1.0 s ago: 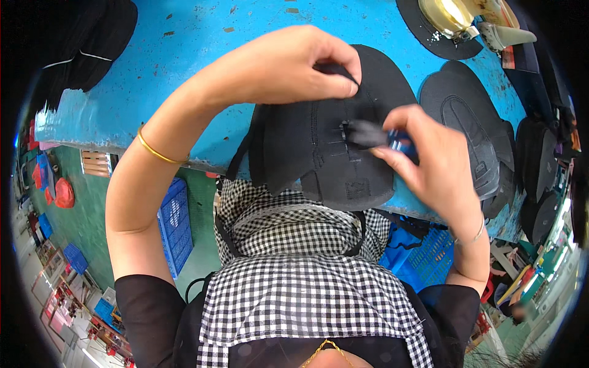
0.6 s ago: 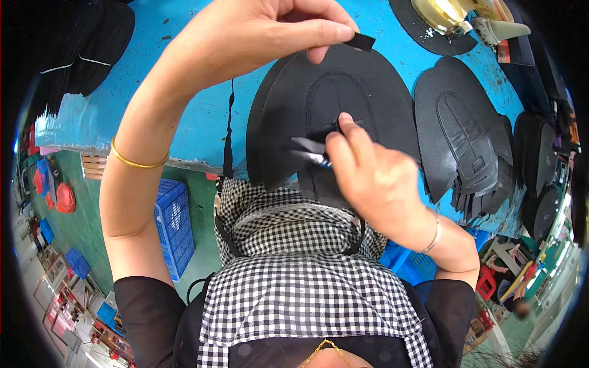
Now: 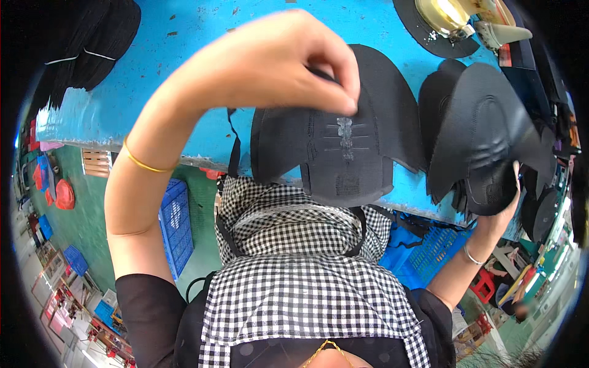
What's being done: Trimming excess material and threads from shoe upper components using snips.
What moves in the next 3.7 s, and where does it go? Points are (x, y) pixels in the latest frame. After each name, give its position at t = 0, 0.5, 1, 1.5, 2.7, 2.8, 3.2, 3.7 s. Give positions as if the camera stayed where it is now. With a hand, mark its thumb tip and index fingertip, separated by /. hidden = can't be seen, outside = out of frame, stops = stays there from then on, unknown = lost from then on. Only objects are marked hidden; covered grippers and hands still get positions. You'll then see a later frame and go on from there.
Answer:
blue-handled thread snips: (386, 160) (435, 168) (377, 155) (373, 121) (480, 176) (459, 175) (383, 156) (392, 137)
long black webbing strap: (324, 75) (350, 138) (345, 109) (345, 103) (356, 142) (362, 146) (361, 116) (361, 100)
black shoe upper: (483, 136) (461, 124) (461, 124) (461, 124) hidden hidden hidden hidden
black shoe upper: (341, 127) (341, 127) (341, 127) (341, 127) (459, 132) stops
left hand: (335, 104)/(334, 96) (339, 140)/(340, 131) (336, 109)/(335, 98) (338, 104)/(337, 95) (362, 138)/(359, 129) (362, 137)/(359, 129) (354, 121)/(357, 100) (351, 100)/(352, 96)
right hand: (509, 171)/(510, 155) (424, 169)/(432, 156) (381, 158)/(387, 151) (371, 127)/(385, 112) (488, 170)/(491, 154) (446, 169)/(451, 153) (390, 163)/(396, 154) (394, 141)/(400, 127)

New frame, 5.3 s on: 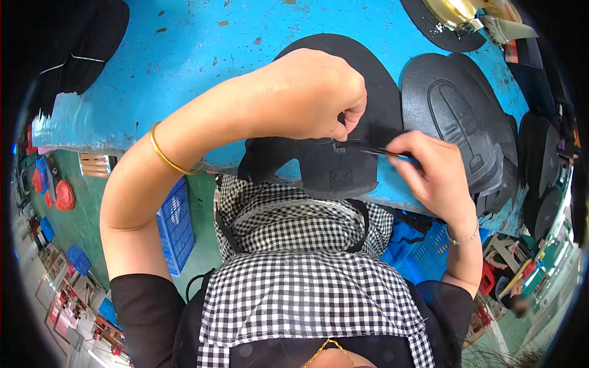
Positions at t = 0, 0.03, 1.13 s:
blue-handled thread snips: (387, 153) (386, 153) (355, 109)
long black webbing strap: (341, 120) (341, 120) (331, 91)
left hand: (335, 130)/(334, 122) (335, 131)/(335, 122) (325, 96)/(331, 86)
right hand: (397, 158)/(402, 148) (385, 159)/(390, 149) (358, 116)/(372, 104)

